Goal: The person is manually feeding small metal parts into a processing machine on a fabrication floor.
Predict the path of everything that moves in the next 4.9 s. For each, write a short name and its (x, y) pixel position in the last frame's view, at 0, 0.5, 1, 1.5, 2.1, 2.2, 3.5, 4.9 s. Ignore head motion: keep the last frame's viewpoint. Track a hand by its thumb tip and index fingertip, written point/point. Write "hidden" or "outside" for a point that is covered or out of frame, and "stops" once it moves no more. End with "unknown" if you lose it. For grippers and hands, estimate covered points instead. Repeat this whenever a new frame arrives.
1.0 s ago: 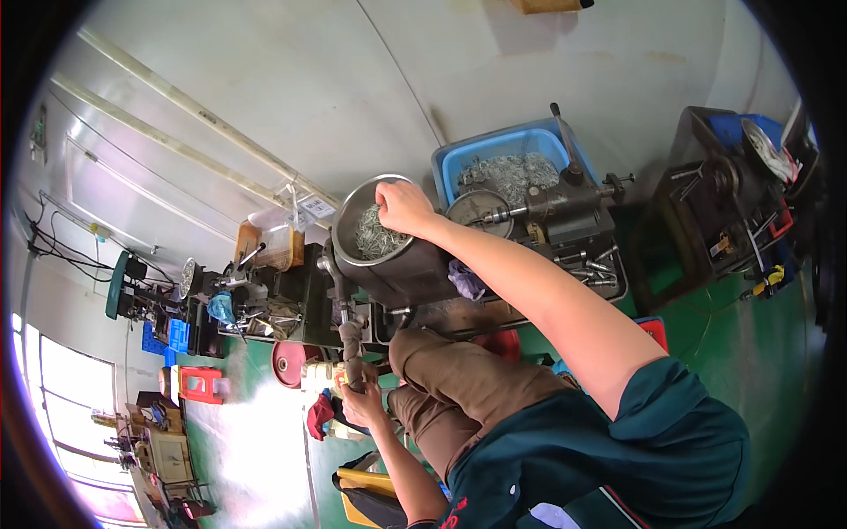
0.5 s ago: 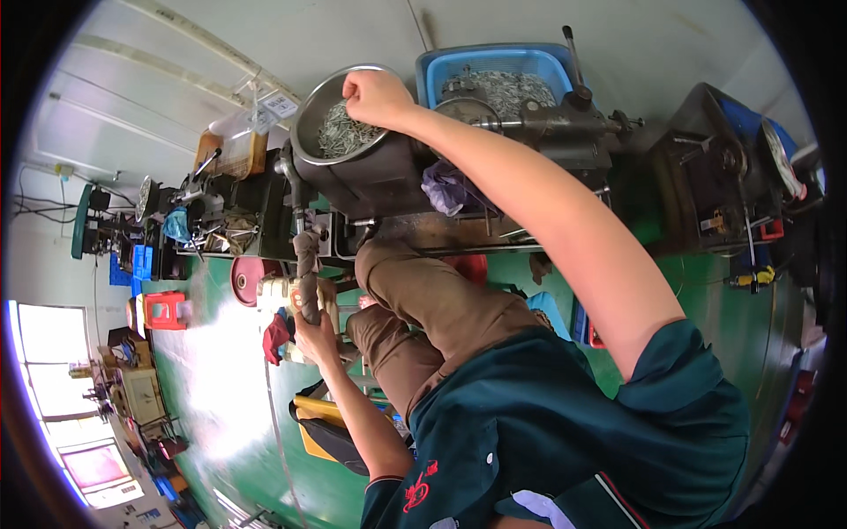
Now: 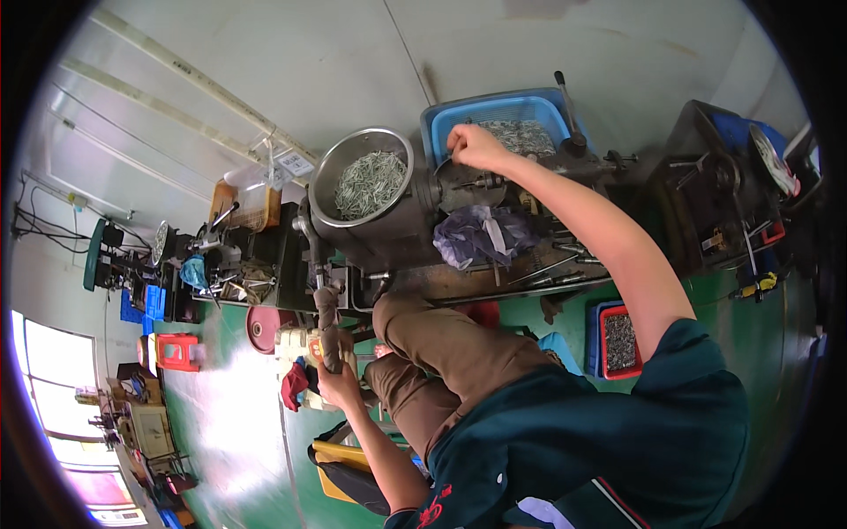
cloth-wrapped machine lever: (327, 321) (326, 322) (330, 325) (331, 325) (330, 324) (330, 324) (307, 323) (307, 325)
metal feed lever with black grip: (566, 103) (566, 103) (566, 103) (566, 103) (566, 103) (566, 103) (618, 151) (614, 148)
small metal pin: (447, 157) (442, 171) (444, 167) (448, 185) hidden hidden (468, 180) (468, 180)
left hand: (341, 362)/(329, 364) (341, 361)/(331, 365) (343, 362)/(331, 364) (344, 362)/(330, 362) (342, 361)/(330, 362) (341, 361)/(329, 362) (305, 357)/(299, 359) (306, 360)/(298, 357)
right hand: (458, 157)/(451, 148) (453, 188)/(449, 179) (456, 190)/(453, 182) (456, 189)/(451, 183) (453, 185)/(449, 178) (452, 184)/(449, 177) (631, 156)/(654, 166) (628, 154)/(646, 154)

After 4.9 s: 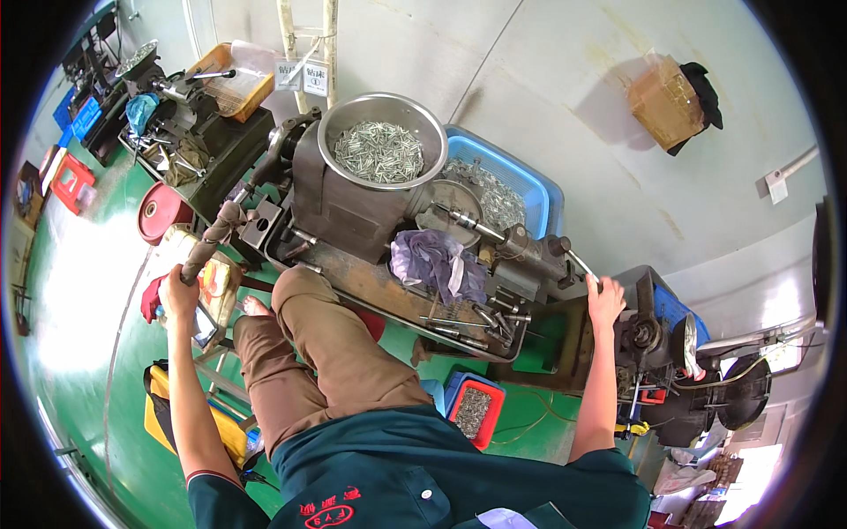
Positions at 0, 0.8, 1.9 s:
cloth-wrapped machine lever: (212, 241) (235, 254) (245, 255)
metal feed lever with black grip: (582, 266) (577, 215) (577, 215)
left hand: (191, 277)/(185, 269) (219, 298)/(210, 291) (230, 300)/(218, 292)
right hand: (587, 276)/(598, 285) (441, 204)/(440, 202) (410, 160)/(406, 158)

